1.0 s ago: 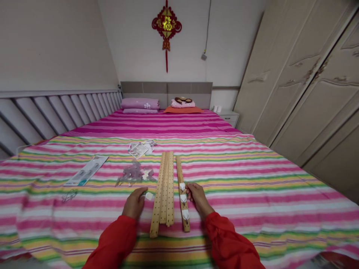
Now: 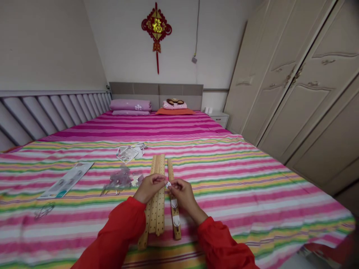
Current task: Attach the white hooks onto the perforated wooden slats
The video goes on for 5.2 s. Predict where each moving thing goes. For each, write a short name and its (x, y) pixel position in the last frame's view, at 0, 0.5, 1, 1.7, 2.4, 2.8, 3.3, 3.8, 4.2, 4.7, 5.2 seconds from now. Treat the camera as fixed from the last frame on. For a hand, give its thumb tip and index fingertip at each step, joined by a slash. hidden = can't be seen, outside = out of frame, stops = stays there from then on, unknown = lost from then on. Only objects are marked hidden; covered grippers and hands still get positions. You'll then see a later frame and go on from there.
white adhesive hook: (168, 185) (172, 176) (172, 180) (172, 180) (172, 180) (171, 177) (174, 174) (173, 173) (173, 178) stops
left hand: (168, 183)/(166, 179) (173, 177)/(171, 175) (171, 179)/(171, 177) (171, 181)/(173, 179) (172, 186)/(172, 179) (172, 184)/(172, 178) (178, 179)/(174, 172) (176, 175)/(173, 175) (172, 179)/(171, 177) (169, 181)/(172, 180) (169, 182)/(172, 180)
right hand: (168, 186)/(169, 185) (172, 177)/(173, 177) (172, 178)/(172, 178) (173, 180)/(173, 179) (173, 178)/(173, 174) (173, 174)/(171, 175) (178, 170)/(180, 170) (176, 172)/(176, 174) (174, 176)/(177, 179) (173, 178)/(177, 180) (172, 178)/(177, 181)

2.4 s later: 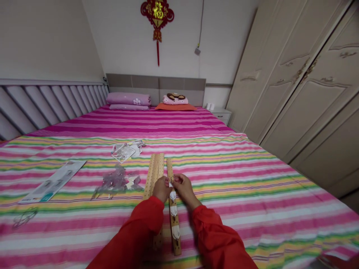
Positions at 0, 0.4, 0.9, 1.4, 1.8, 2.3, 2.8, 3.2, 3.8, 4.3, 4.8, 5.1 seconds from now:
left hand: (171, 189)/(171, 182) (171, 187)/(171, 181) (178, 183)/(174, 174) (176, 178)/(172, 178) (171, 181)/(169, 180) (168, 183)/(170, 183) (167, 184)/(170, 182) (169, 185)/(172, 186) (162, 183)/(165, 179) (129, 189)/(130, 183) (123, 187)/(125, 189) (126, 192)/(129, 183)
right hand: (172, 181)/(172, 176) (172, 176)/(170, 177) (178, 173)/(180, 172) (175, 176)/(175, 177) (173, 179)/(176, 183) (172, 180)/(176, 183) (171, 181)/(176, 184) (171, 181)/(177, 185) (174, 179)/(177, 186) stops

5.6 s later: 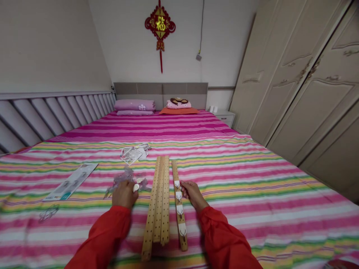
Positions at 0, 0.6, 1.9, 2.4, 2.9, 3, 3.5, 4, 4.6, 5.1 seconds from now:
white adhesive hook: (136, 187) (162, 177) (180, 171) (178, 170) (176, 172) (176, 172) (176, 172) (176, 174) (176, 174) (178, 191)
left hand: (135, 190)/(134, 186) (161, 180)/(162, 179) (182, 175)/(180, 170) (178, 171)/(178, 172) (174, 172)/(174, 171) (173, 172)/(174, 172) (173, 173)/(174, 173) (172, 174)/(175, 173) (174, 174)/(176, 172) (175, 182)/(176, 183)
right hand: (181, 181)/(184, 188) (180, 176)/(181, 180) unknown

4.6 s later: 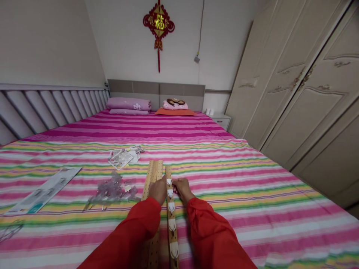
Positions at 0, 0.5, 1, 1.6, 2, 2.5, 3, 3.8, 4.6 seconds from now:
wooden slat with hooks: (171, 216) (172, 221) (172, 236) (173, 233) stops
white adhesive hook: (169, 182) (171, 201) stops
white adhesive hook: (128, 188) (128, 188) (128, 188) (129, 187) (127, 178) (167, 193) (171, 196) stops
left hand: (167, 181)/(169, 179) (167, 190)/(169, 191) (164, 209)/(169, 204) (127, 191)/(130, 194) (128, 181)/(128, 179) (163, 197)/(162, 192) (170, 203)/(165, 196) (174, 202)/(171, 197) (175, 196)/(169, 192)
right hand: (171, 180)/(174, 184) (171, 182)/(171, 187) (173, 203)/(176, 211) (175, 201)/(178, 210) (177, 200)/(179, 207) (171, 199)/(169, 200) (174, 196)/(174, 201) (173, 194)/(173, 196) (170, 197)/(172, 191)

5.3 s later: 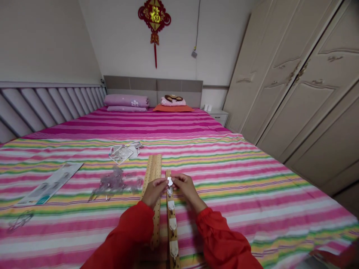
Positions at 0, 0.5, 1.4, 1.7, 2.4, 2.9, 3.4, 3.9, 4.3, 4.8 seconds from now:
clear adhesive hook: (139, 182) (139, 182) (139, 182) (139, 182) (139, 182) (138, 179) (137, 176) (149, 177) (160, 179) (167, 173)
left hand: (172, 181)/(170, 180) (171, 178)/(168, 177) (168, 183)/(169, 180) (166, 184)/(169, 183) (170, 183)/(169, 184) (139, 177)/(138, 181) (137, 175)/(136, 178) unknown
right hand: (171, 178)/(171, 176) (170, 176)/(171, 176) (170, 180)/(170, 178) (170, 180)/(170, 177) (169, 181)/(172, 177) (171, 177)/(172, 180) (175, 173)/(176, 180) (159, 182)/(160, 177) (160, 181)/(160, 180) (171, 172)/(172, 177)

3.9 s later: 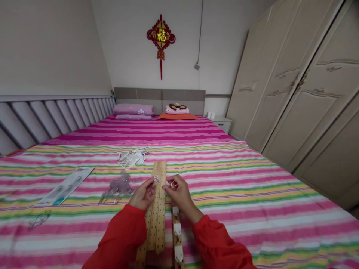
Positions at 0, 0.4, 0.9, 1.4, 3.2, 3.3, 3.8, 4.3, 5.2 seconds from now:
wooden slat with hooks: (177, 222) (177, 222) (177, 222) (177, 222) (177, 222) (177, 222) (176, 220) (177, 220) (178, 235)
clear adhesive hook: (155, 182) (166, 183) (173, 178) stops
right hand: (165, 186)/(166, 182) (166, 185)/(166, 184) (176, 177)/(177, 182) (177, 179)/(179, 183) (176, 179)/(175, 179) (176, 179)/(175, 179) (173, 181)/(173, 179) (175, 180)/(175, 178) outside

